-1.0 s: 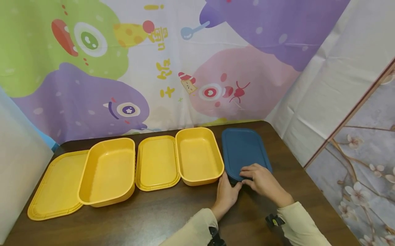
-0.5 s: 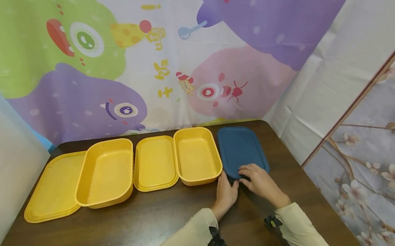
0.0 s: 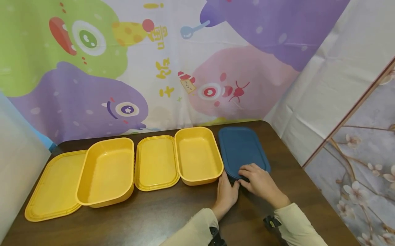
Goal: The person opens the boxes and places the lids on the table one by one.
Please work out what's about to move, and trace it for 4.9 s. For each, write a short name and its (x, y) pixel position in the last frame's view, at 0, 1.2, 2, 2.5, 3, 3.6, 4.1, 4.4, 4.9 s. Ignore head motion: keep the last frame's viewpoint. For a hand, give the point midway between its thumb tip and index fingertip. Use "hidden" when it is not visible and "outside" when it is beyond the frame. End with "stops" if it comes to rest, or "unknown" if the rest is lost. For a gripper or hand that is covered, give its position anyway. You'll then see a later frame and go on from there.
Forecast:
dark blue plastic lid: (243, 150) (244, 150) (244, 149) (244, 148) (244, 147) (245, 145) (247, 143) (248, 142) (252, 140)
right hand: (235, 175) (235, 175) (236, 173) (237, 171) (239, 168) (242, 165) (244, 163) (248, 162) (254, 159)

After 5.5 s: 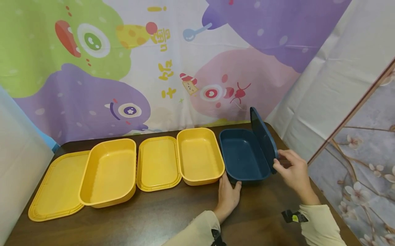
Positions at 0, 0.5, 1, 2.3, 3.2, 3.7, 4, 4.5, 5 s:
dark blue plastic lid: (264, 139) (270, 137) (274, 138) (277, 145) (276, 147) stops
right hand: (270, 155) (279, 152) (287, 152) (289, 157) (287, 164) (288, 166) (287, 168) (286, 169) (285, 171)

